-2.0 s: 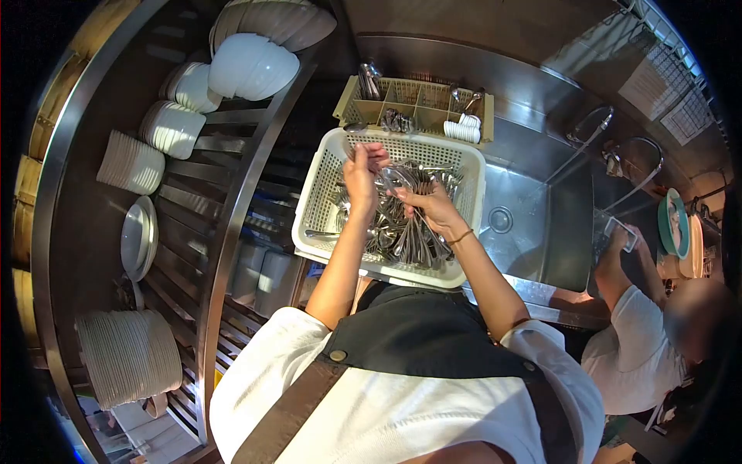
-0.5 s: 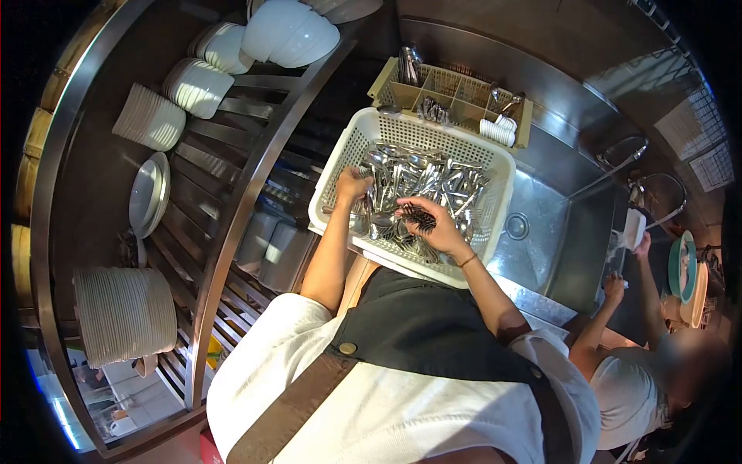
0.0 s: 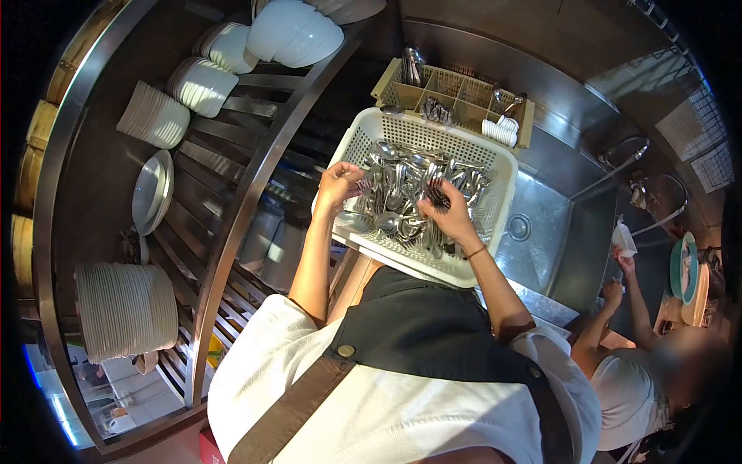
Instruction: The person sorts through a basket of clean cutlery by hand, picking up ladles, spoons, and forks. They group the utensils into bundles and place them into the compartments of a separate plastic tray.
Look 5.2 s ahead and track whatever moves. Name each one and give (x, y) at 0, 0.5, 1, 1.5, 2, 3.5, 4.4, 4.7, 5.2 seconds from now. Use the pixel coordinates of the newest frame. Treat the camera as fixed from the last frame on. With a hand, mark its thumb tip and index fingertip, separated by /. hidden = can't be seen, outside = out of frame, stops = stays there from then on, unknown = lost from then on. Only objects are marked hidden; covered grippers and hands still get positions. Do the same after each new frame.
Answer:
bundle of metal forks: (437, 206) (413, 177) (443, 212) (432, 191) (428, 192) (437, 222) (438, 180) (445, 190) (444, 211)
metal fork: (361, 188) (393, 163) hidden hidden hidden hidden hidden hidden hidden
metal fork: hidden hidden (365, 195) (363, 179) (416, 181) hidden hidden hidden hidden
left hand: (361, 172)/(358, 170) (392, 143)/(396, 145) (367, 198)/(359, 183) (356, 166)/(357, 177) (409, 156)/(417, 154) (373, 192)/(357, 167) (428, 141)/(432, 148) (437, 151)/(438, 159) (381, 157)/(372, 167)
right hand: (418, 204)/(425, 190) (395, 174)/(410, 151) (435, 191)/(434, 175) (426, 174)/(423, 151) (439, 158)/(426, 143) (424, 213)/(428, 206) (430, 165)/(447, 149) (439, 170)/(456, 157) (431, 204)/(426, 191)

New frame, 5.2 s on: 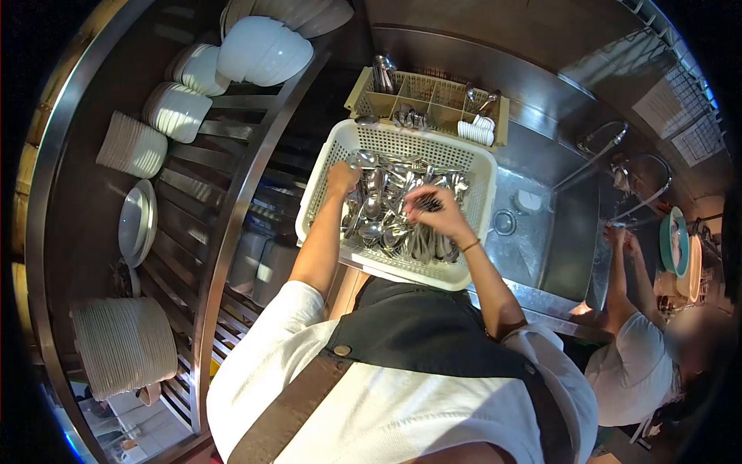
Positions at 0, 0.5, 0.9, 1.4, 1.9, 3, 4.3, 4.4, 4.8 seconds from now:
bundle of metal forks: (427, 218) (418, 227) (427, 222) (420, 201) (430, 202) (444, 198) (425, 205) (426, 200) (463, 165)
large metal spoon: (351, 186) (341, 142) (359, 140) (352, 110) hidden hidden hidden hidden hidden
left hand: (359, 168)/(351, 179) (343, 151)/(336, 158) (351, 140)/(346, 141) (350, 118)/(348, 118) (365, 166)/(364, 163) (323, 174)/(318, 175) (402, 140)/(405, 142) (387, 134)/(401, 137) (372, 160)/(377, 152)
right hand: (413, 213)/(407, 201) (403, 224)/(403, 216) (419, 193)/(422, 189) (422, 172)/(408, 154) (434, 174)/(421, 155) (443, 169)/(439, 147) (417, 176)/(408, 147) (414, 176)/(412, 142) (466, 125)/(462, 125)

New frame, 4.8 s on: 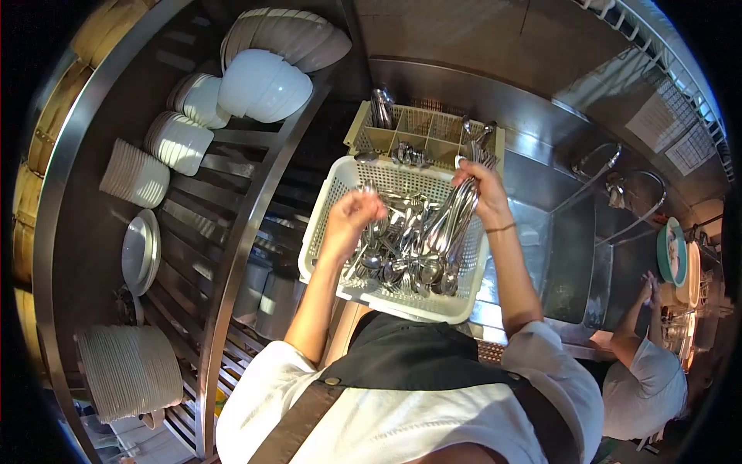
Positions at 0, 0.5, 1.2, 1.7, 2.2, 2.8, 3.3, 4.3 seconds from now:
bundle of metal forks: (460, 206) (422, 98) (424, 112) stops
bundle of metal spoons: hidden hidden hidden hidden hidden (448, 264) (420, 238) (467, 252)
left hand: (372, 204)/(377, 195) (365, 269)/(364, 265) (366, 269)/(365, 264) (363, 249)/(364, 243) (426, 284)/(431, 273) (392, 239)/(389, 239) (409, 210)/(400, 218) (447, 214)/(449, 209)
right hand: (463, 164)/(459, 165) (430, 76)/(434, 73) (423, 103)/(450, 97) (463, 149)/(464, 171) (443, 288)/(449, 274) (459, 263)/(459, 261) (429, 224)/(427, 227) (480, 212)/(471, 217)

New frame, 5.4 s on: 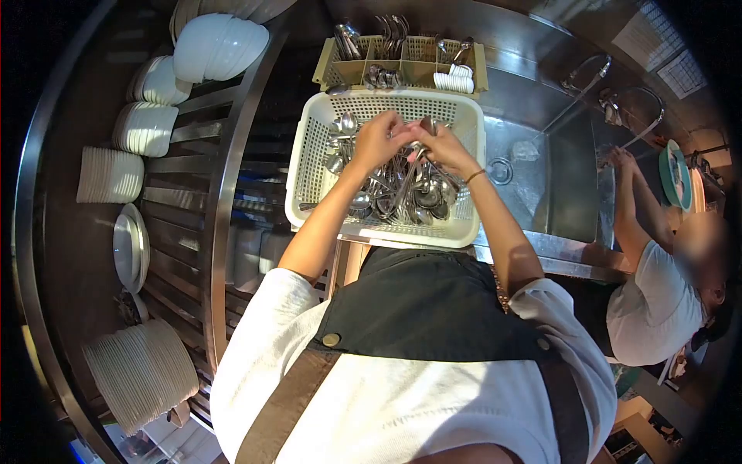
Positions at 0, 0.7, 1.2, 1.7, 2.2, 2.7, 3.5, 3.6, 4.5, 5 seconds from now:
bundle of metal spoons: (415, 165) (403, 178) (403, 161) (372, 174) (392, 162) (397, 175) (384, 170) (384, 163) (389, 135) (397, 179)
left hand: (410, 135)/(396, 129) (380, 219)/(362, 199) (328, 180)/(333, 176) (349, 157)/(339, 151) (297, 169)/(294, 168) (335, 193)/(321, 190) (359, 162)/(356, 157) (366, 134)/(368, 136) (369, 99)/(368, 101) (358, 128)/(340, 121)
right hand: (415, 127)/(407, 131) (388, 173)/(384, 168) (385, 143)/(390, 147) (349, 162)/(348, 152) (369, 144)/(371, 143) (376, 152)/(374, 139) (362, 179)/(373, 159) (361, 168)/(375, 146) (376, 117)/(378, 104) (383, 179)/(381, 172)

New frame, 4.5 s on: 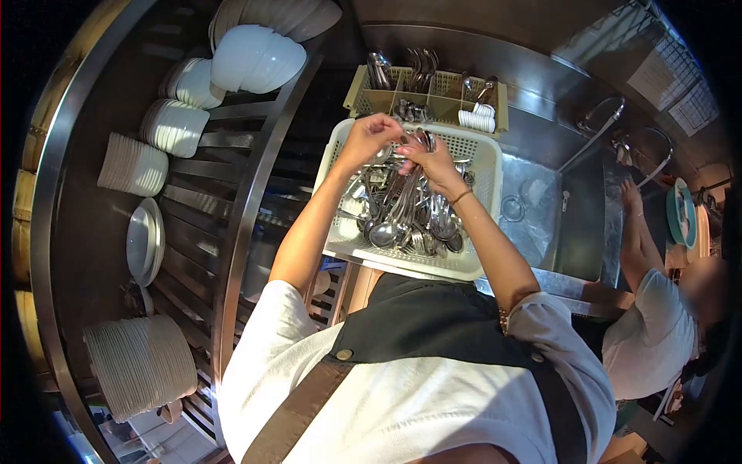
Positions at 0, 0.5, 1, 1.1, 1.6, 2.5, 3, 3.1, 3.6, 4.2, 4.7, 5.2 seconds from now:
bundle of metal spoons: (414, 168) (417, 211) (446, 195) (440, 167) (433, 185) (390, 77) (391, 70) (388, 69) (381, 80) (387, 101) (373, 111) (383, 107)
long metal spoon: hidden (376, 159) (366, 143) (385, 167) (403, 152) hidden hidden hidden hidden hidden hidden hidden
left hand: (399, 132)/(398, 134) (383, 157)/(365, 149) (354, 130)/(356, 125) (366, 124)/(368, 116) (386, 153)/(389, 146) (360, 85)/(365, 86) (398, 117)/(397, 114) (400, 119)/(399, 115) (377, 120)/(375, 119) (368, 86)/(377, 85) (347, 87)/(348, 86) (351, 110)/(357, 106)
right hand: (404, 151)/(407, 138) (405, 210)/(403, 203) (428, 168)/(432, 169) (416, 141)/(421, 140) (418, 154)/(414, 140) (378, 81)/(381, 68) (378, 72)/(383, 58) (377, 68)/(381, 58) (376, 79)/(377, 71) (379, 102)/(394, 91) (365, 108)/(376, 104) (389, 104)/(388, 100)

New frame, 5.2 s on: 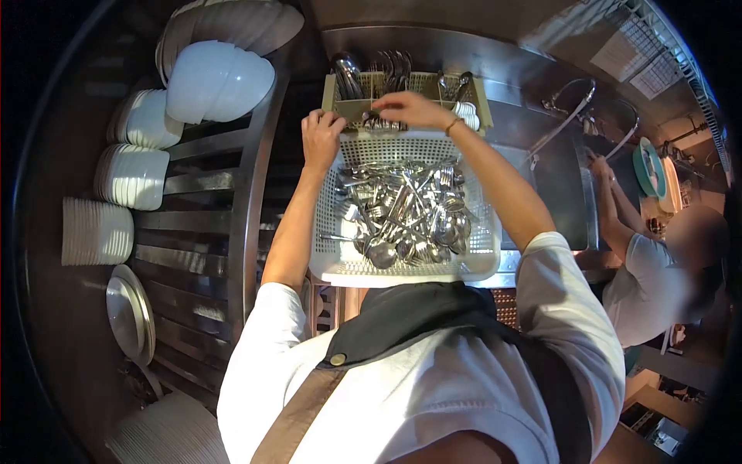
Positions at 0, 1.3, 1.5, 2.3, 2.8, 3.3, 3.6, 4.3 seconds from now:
small bunch of metal forks: hidden (479, 175) (449, 193) (445, 194) (454, 167) (494, 190) (496, 210) (504, 216)
slim metal utensil: hidden hidden hidden (405, 171) (399, 169) (396, 144) hidden hidden
metal fork: hidden hidden hidden hidden hidden hidden (437, 198) (410, 191)
left hand: (337, 127)/(343, 122) (439, 232)/(444, 225) (404, 163)/(403, 163) (401, 166)/(402, 160) (376, 132)/(371, 136) (411, 138)/(400, 130) (426, 204)/(434, 189) (433, 170)/(426, 164)
right hand: (380, 117)/(375, 112) (464, 139)/(457, 138) (450, 165)/(447, 171) (449, 173)/(452, 174) (461, 153)/(456, 156) (462, 208)/(461, 204) (457, 218)/(455, 217) (467, 220)/(465, 222)

